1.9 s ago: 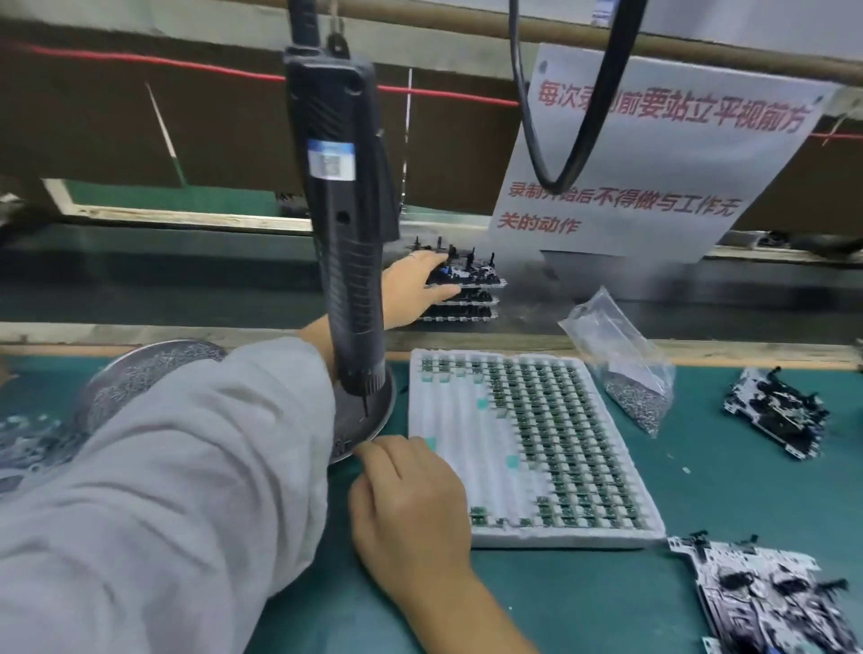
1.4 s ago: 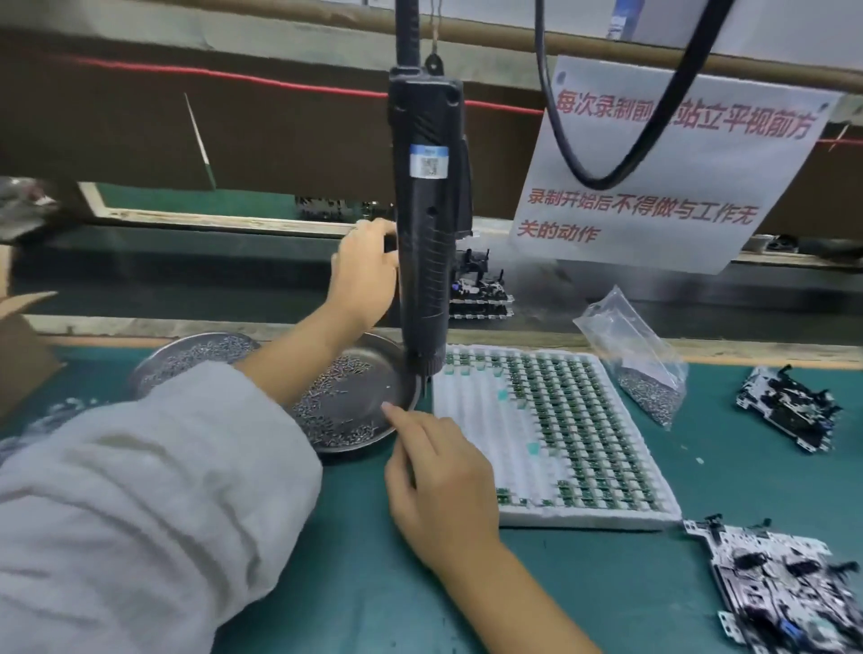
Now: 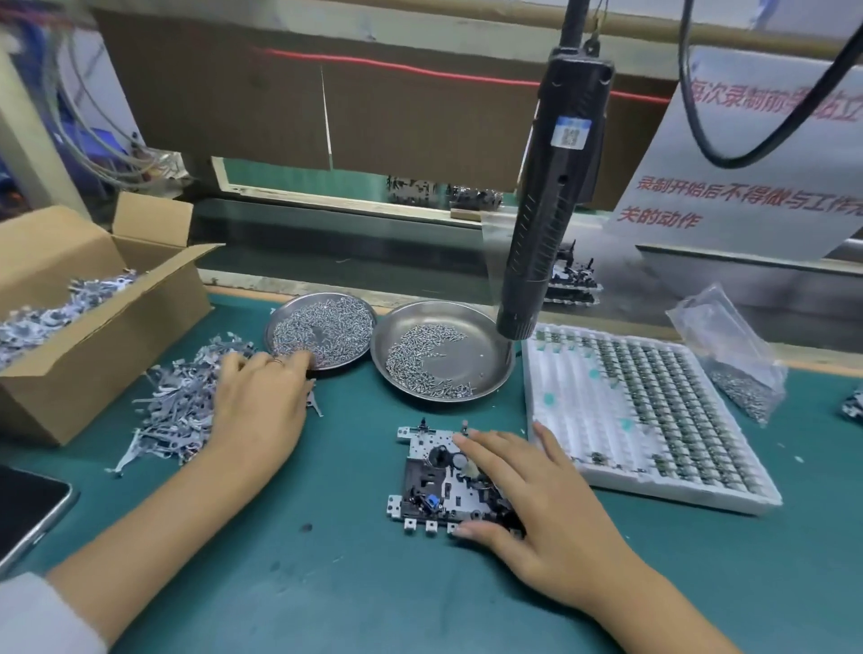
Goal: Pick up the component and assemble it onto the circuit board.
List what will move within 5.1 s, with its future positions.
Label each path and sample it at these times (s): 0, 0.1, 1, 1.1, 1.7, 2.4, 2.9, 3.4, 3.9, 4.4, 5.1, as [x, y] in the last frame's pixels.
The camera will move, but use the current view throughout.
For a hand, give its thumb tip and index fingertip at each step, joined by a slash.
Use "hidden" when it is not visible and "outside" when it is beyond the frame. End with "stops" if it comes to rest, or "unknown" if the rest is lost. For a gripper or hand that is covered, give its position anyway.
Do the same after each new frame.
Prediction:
black and silver mechanism board: [458, 481] [463, 472] [463, 463] stops
small gray metal lever: hidden [318, 397] [461, 465] [463, 470] [465, 479] [466, 477] [467, 475] [469, 478] [466, 469] [458, 468] [458, 468]
left hand: [297, 387]/[299, 378] [301, 376]/[305, 376] [466, 467]/[461, 451] [473, 477]/[463, 456] [469, 484]/[468, 472] [472, 482]/[472, 469] [468, 479]/[473, 469] [466, 477]/[469, 470] [473, 483]/[481, 457] [345, 327]/[347, 306] [338, 320]/[336, 325]
right hand: [456, 520]/[457, 437] [460, 503]/[461, 433] [473, 465]/[460, 449] [472, 469]/[461, 455] [476, 496]/[468, 479] [479, 484]/[468, 475] [478, 480]/[475, 473] [487, 478]/[483, 483] [476, 468]/[469, 459] [480, 459]/[472, 452] [477, 455]/[466, 455]

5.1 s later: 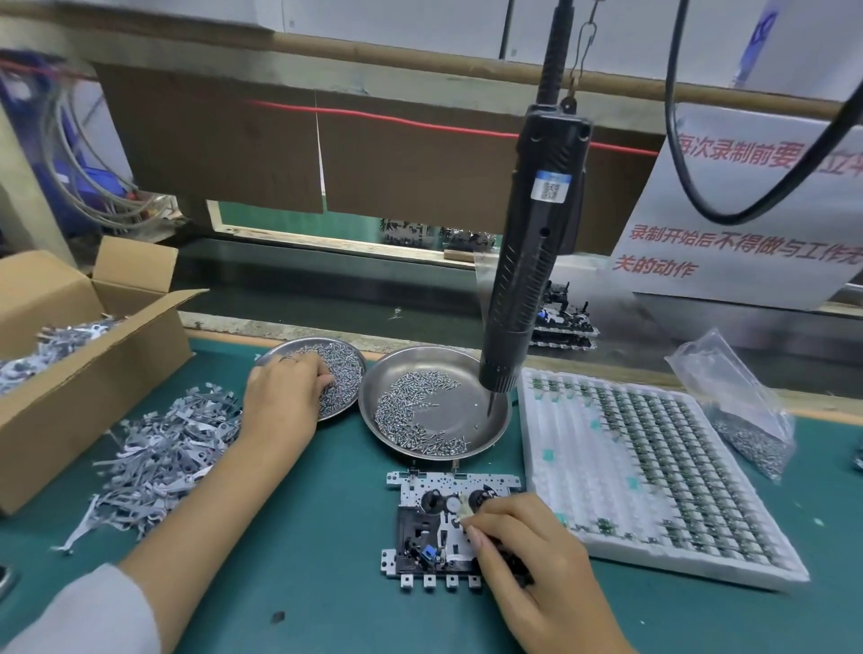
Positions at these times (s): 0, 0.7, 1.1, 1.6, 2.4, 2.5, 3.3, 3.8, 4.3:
tiny silver screw: hidden hidden hidden hidden [427, 386] [416, 392] [445, 422] stops
left hand: [325, 366]/[323, 372] [329, 371]/[326, 376] [320, 386]/[319, 383] [329, 395]/[329, 391] [360, 386]/[366, 381] [383, 389]/[389, 384] [441, 428]/[447, 408] [435, 426]/[444, 405] [433, 431]/[447, 410]
right hand: [471, 525]/[458, 522] [479, 513]/[464, 506] [427, 409]/[426, 381] [434, 411]/[428, 422] [427, 390]/[419, 390] [419, 397]/[412, 392] [442, 433]/[421, 427] [441, 428]/[424, 426] [444, 428]/[429, 427]

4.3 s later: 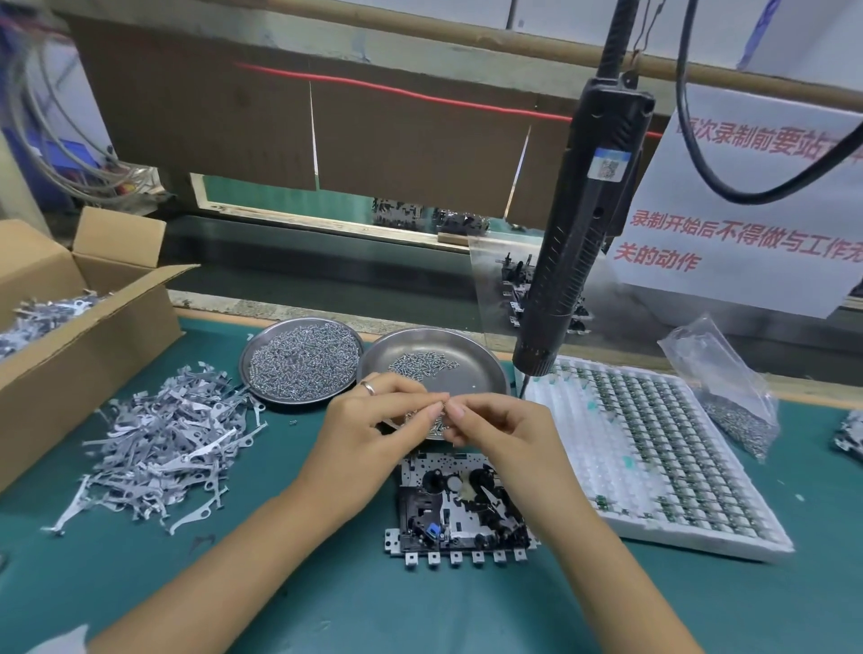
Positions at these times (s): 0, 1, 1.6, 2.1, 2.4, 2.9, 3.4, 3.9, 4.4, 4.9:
tiny silver screw: [445, 401] [444, 411] [441, 420] [439, 431] [438, 429] [450, 414] [448, 403] [452, 404] [452, 406] [459, 407]
left hand: [437, 410]/[451, 389] [438, 415]/[441, 408] [438, 418]/[443, 419] [438, 431]/[436, 433] [434, 425]/[428, 429] [355, 365]/[357, 360] [439, 411]/[448, 382] [445, 411]/[453, 383] [448, 415]/[456, 377] [453, 418]/[464, 393]
right hand: [447, 407]/[432, 406] [444, 413]/[433, 409] [442, 422]/[430, 414] [439, 431]/[429, 432] [438, 429]/[433, 434] [444, 415]/[439, 416] [451, 408]/[430, 405] [459, 405]/[444, 399] [458, 404]/[442, 401] [464, 412]/[459, 399]

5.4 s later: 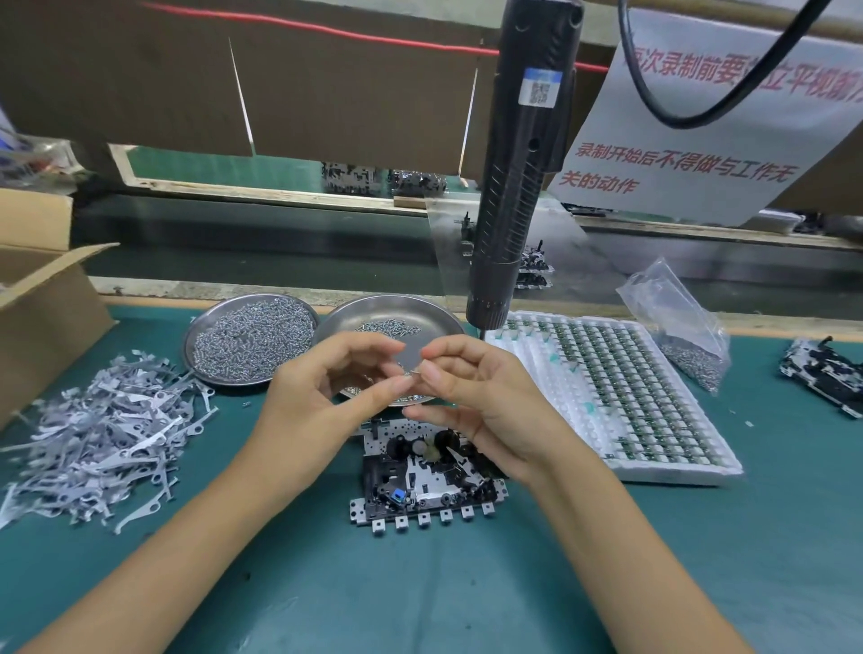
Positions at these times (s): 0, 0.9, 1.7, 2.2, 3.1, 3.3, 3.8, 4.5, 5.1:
small green and silver component: hidden hidden hidden [574, 384] [443, 410] [444, 411] [436, 429] [427, 498] [426, 501]
tiny silver screw: [414, 375] [421, 392] [411, 384] [427, 398] [437, 412] [439, 413] hidden hidden hidden
left hand: [408, 387]/[409, 348] [427, 413]/[435, 371] [411, 396]/[413, 375] [425, 409]/[427, 392] [436, 421]/[438, 403] [439, 424]/[440, 405] [443, 434]/[433, 401] [391, 408]/[411, 422] [432, 514]/[429, 467]
right hand: [418, 376]/[417, 360] [424, 404]/[414, 385] [624, 408]/[586, 390] [575, 381]/[569, 380] [445, 420]/[439, 395] [444, 420]/[438, 395] [444, 435]/[434, 409] [431, 499]/[423, 492] [434, 504]/[423, 487]

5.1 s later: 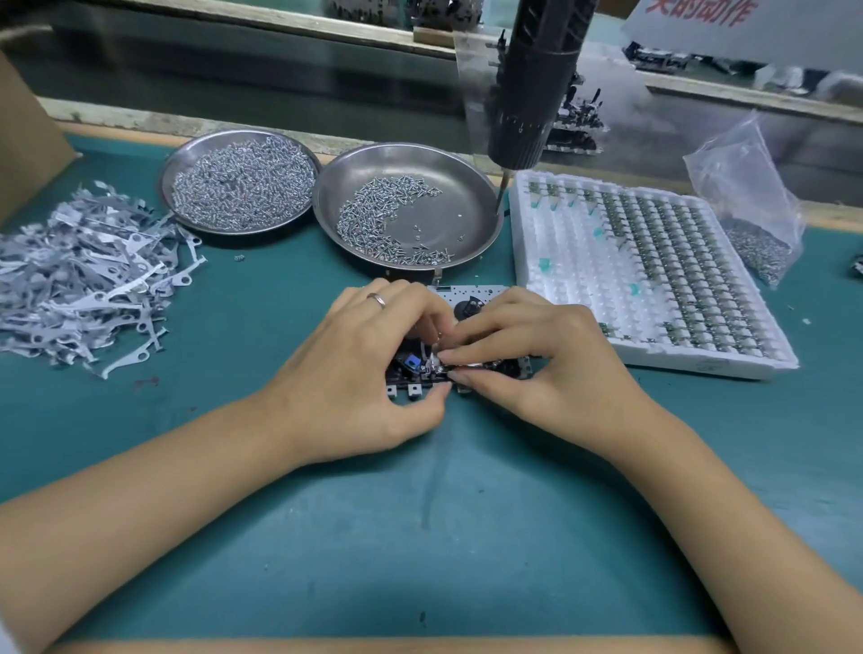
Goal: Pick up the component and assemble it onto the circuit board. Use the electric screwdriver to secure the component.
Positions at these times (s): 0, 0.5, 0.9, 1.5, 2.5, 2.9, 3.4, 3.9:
black electric screwdriver: [549, 24] [549, 24] outside [607, 86] [599, 108] [619, 104] [642, 102] outside
small green and silver component: [444, 369] [451, 359] [452, 359] [449, 362] [449, 362] [451, 360] [454, 362] [454, 354]
left hand: [450, 383]/[450, 334] [453, 372]/[460, 342] [459, 374]/[465, 346] [454, 374]/[460, 349] [452, 372]/[451, 353] [452, 375]/[461, 347] [457, 377]/[466, 347] [450, 346]/[458, 321]
right hand: [451, 374]/[440, 356] [551, 231]/[550, 194] outside [503, 80]/[541, 103] [490, 104]/[529, 123] [518, 95]/[553, 119] [539, 88]/[564, 115] [575, 235]/[590, 200]

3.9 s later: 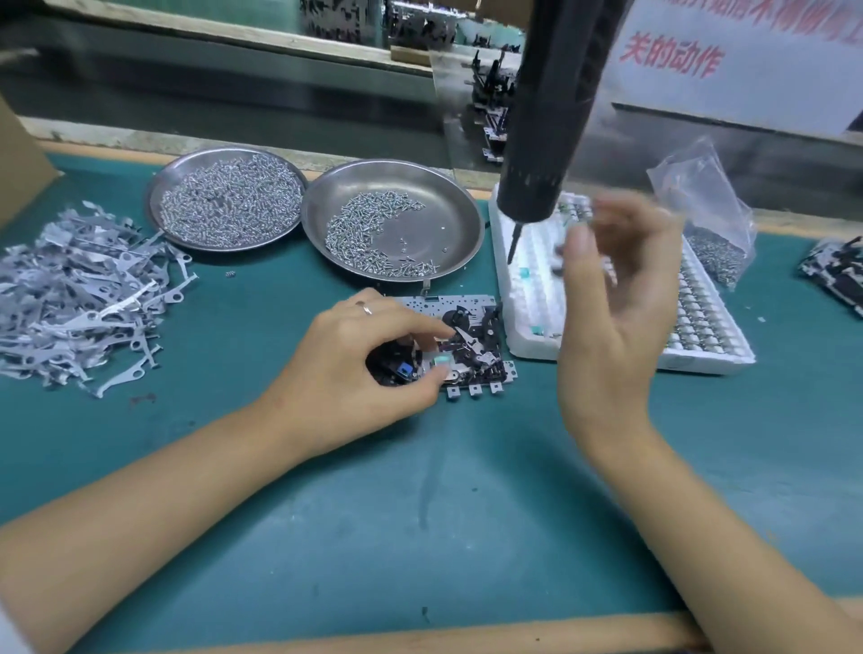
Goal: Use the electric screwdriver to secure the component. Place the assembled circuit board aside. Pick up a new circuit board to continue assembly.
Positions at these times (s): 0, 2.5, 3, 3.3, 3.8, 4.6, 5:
black and silver mechanism board: hidden [463, 41] [384, 346] [446, 387] [456, 375] [444, 329] [447, 329]
white foam component tray: [616, 276] [616, 276] [619, 281] [635, 270] stops
round steel dish of screws: [392, 220] [392, 220] [392, 220] [392, 220] [398, 221] [423, 207] [423, 207]
left hand: [440, 353]/[447, 329] [451, 52]/[442, 49] [330, 388]/[329, 346] [407, 444]/[400, 408] [364, 284]/[370, 266] [180, 268]/[192, 254] [368, 301]/[401, 243]
right hand: [552, 248]/[564, 216] [470, 297]/[456, 258] [517, 349]/[492, 280] [530, 316]/[504, 274] [445, 424]/[427, 318] [409, 387]/[412, 286] [429, 314]/[416, 269]

